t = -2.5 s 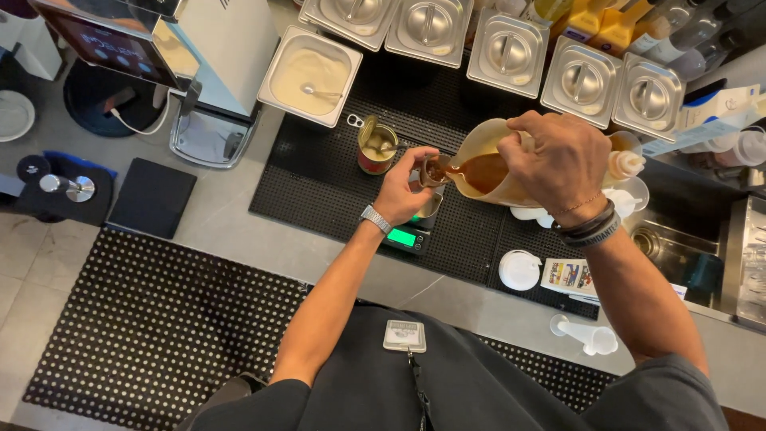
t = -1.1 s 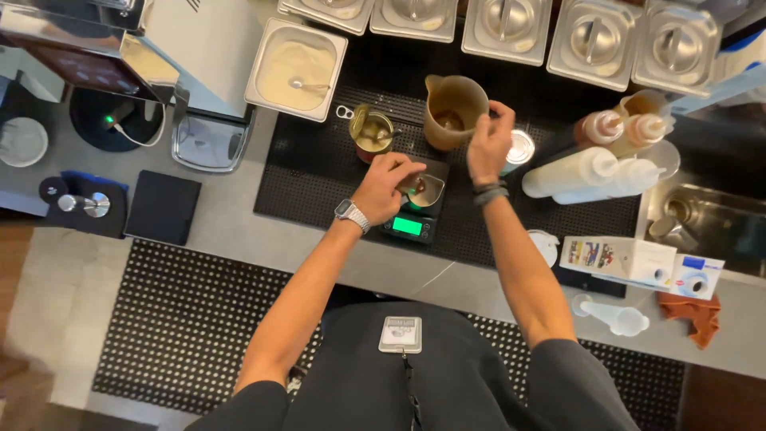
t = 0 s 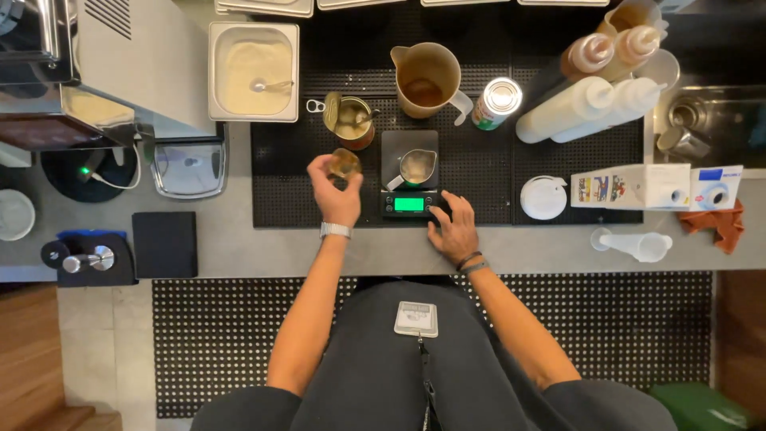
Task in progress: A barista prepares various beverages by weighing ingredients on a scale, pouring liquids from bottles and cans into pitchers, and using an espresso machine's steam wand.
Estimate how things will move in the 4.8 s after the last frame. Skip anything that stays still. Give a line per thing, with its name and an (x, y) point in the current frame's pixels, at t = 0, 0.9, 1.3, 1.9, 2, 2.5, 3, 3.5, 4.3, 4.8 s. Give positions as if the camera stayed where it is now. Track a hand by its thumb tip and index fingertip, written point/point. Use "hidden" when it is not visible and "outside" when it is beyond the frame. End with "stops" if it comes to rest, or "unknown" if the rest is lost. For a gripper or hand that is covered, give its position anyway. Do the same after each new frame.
small shot glass: (343, 165) (460, 200) hidden hidden hidden hidden hidden hidden hidden hidden
steel frothing pitcher: (416, 168) (514, 208) outside outside outside outside outside outside outside outside
left hand: (361, 177)/(331, 157) (490, 227)/(490, 232) outside outside outside outside outside outside outside outside
right hand: (430, 221)/(430, 205) (540, 311)/(538, 310) (740, 347)/(726, 335) outside outside outside unknown

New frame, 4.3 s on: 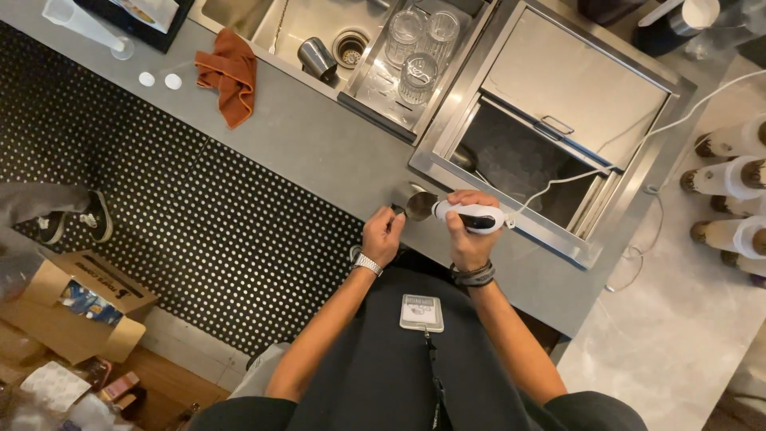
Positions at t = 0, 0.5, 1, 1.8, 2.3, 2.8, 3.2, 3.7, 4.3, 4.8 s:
white corded hand mixer: (470, 217) (472, 214) (479, 214) (475, 220) (479, 218) (471, 206) (447, 210) (464, 207) (461, 221) (473, 230)
left hand: (402, 212)/(392, 230) (404, 212)/(393, 228) (407, 216)/(396, 231) (415, 212)/(404, 228) (422, 214)/(411, 227) (399, 210)/(392, 227) (393, 211)/(389, 232) (411, 216)/(402, 232) (419, 213)/(407, 227) (412, 218)/(400, 232)
right hand: (446, 206)/(463, 202) (447, 204)/(463, 201) (458, 203)/(475, 201) (453, 207)/(470, 204) (457, 202)/(474, 201) (445, 194)/(462, 191) (423, 199)/(440, 195) (439, 199)/(455, 194) (446, 203)/(462, 200) (457, 209)/(475, 208)

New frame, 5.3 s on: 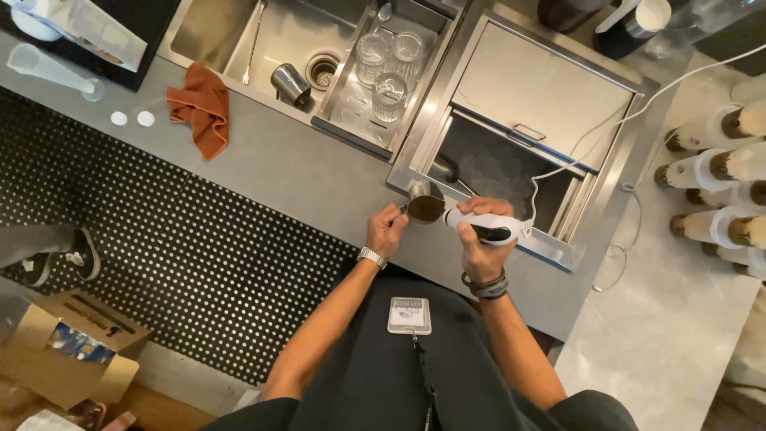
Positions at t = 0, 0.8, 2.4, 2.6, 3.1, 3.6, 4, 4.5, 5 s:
steel frothing pitcher: (425, 204) (491, 145) (250, 123) stops
white corded hand mixer: (485, 226) (607, 153) hidden hidden hidden outside stops
plastic measuring cylinder: (53, 71) (53, 71) (53, 71) (60, 72) (47, 73) (105, 44) (117, 49) (72, 42) (25, 29)
blue and white milk carton: (93, 31) (93, 31) (93, 31) (93, 31) (117, 8) (228, 10) outside outside outside
left hand: (406, 213)/(394, 231) (469, 159)/(456, 176) (153, 124)/(139, 124) (99, 82)/(47, 81) (99, 83)/(54, 62) (168, 72)/(128, 42) (193, 77)/(151, 46) (172, 73)/(132, 44) (160, 69)/(118, 39)
right hand: (459, 218)/(477, 212) (614, 175)/(599, 156) outside (173, 8)/outside (55, 23)/outside (171, 28)/outside (170, 22)/(117, 2) (153, 26)/(93, 8) (138, 21)/outside

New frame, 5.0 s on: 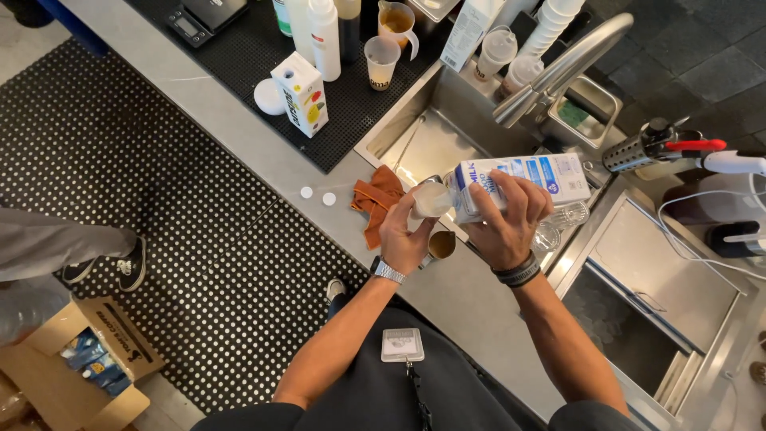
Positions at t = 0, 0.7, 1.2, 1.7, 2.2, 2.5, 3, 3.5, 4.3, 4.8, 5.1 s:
steel frothing pitcher: (440, 244) (440, 244) (440, 244) (446, 247) (445, 238) (401, 218) (251, 167) (76, 9) outside outside outside
plastic measuring cylinder: (430, 201) (331, 208) (395, 219) (459, 223) (465, 226) (373, 202) (226, 111) (172, 55) hidden hidden hidden
blue and white milk carton: (519, 186) (349, 112) (329, 110) (329, 110) (329, 110) (329, 110) (329, 110) (329, 110) hidden hidden hidden
left hand: (439, 213)/(422, 186) (362, 217)/(340, 198) (389, 230)/(389, 212) (413, 222)/(436, 218) (423, 221)/(445, 222) (371, 212)/(369, 194) (280, 148)/(262, 132) (123, 21)/(118, 11) outside outside outside
right hand: (470, 193)/(468, 185) (341, 126)/(375, 91) (449, 146)/(431, 122) (429, 268)/(454, 226) (427, 252)/(446, 223) (389, 239)/(409, 204) (252, 202)/(275, 152) (106, 73)/(131, 27) outside outside outside

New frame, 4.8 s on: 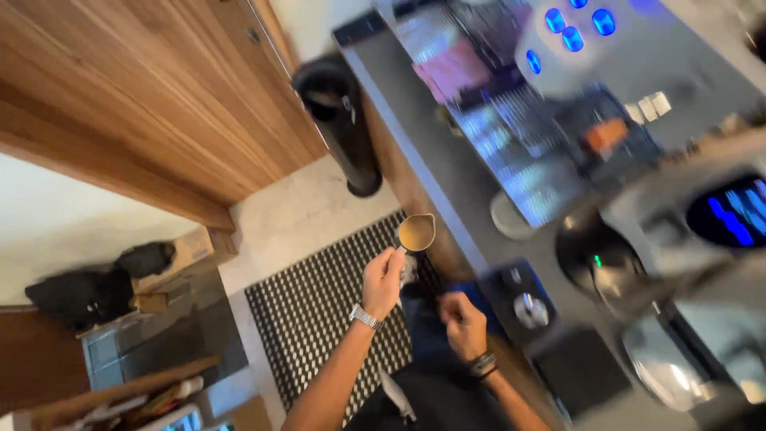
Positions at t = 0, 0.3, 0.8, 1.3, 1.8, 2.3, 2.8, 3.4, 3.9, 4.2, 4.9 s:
steel frothing pitcher: (415, 233) (348, 102) (314, 8) outside outside outside outside outside outside outside outside
left hand: (400, 251)/(396, 277) (341, 146)/(342, 164) (317, 62)/(308, 77) (323, 51)/(308, 60) (338, 42)/(328, 53) (337, 46)/(328, 58) (335, 44)/(328, 59) (341, 41)/(333, 57) (339, 10)/(333, 30) outside/(330, 17) outside/(328, 16)
right hand: (448, 312)/(443, 310) (378, 131)/(379, 119) outside outside outside outside outside outside outside outside outside

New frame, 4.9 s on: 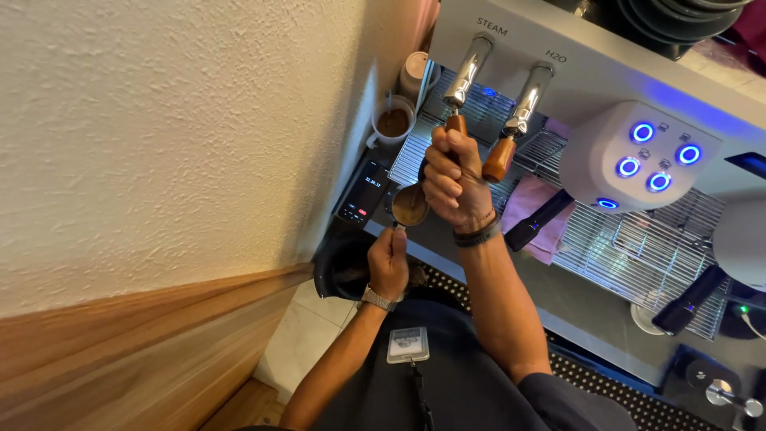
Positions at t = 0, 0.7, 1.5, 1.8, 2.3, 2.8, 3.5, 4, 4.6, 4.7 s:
right hand: (450, 130)/(448, 145) (437, 202)/(437, 188) (405, 226)/(419, 186) stops

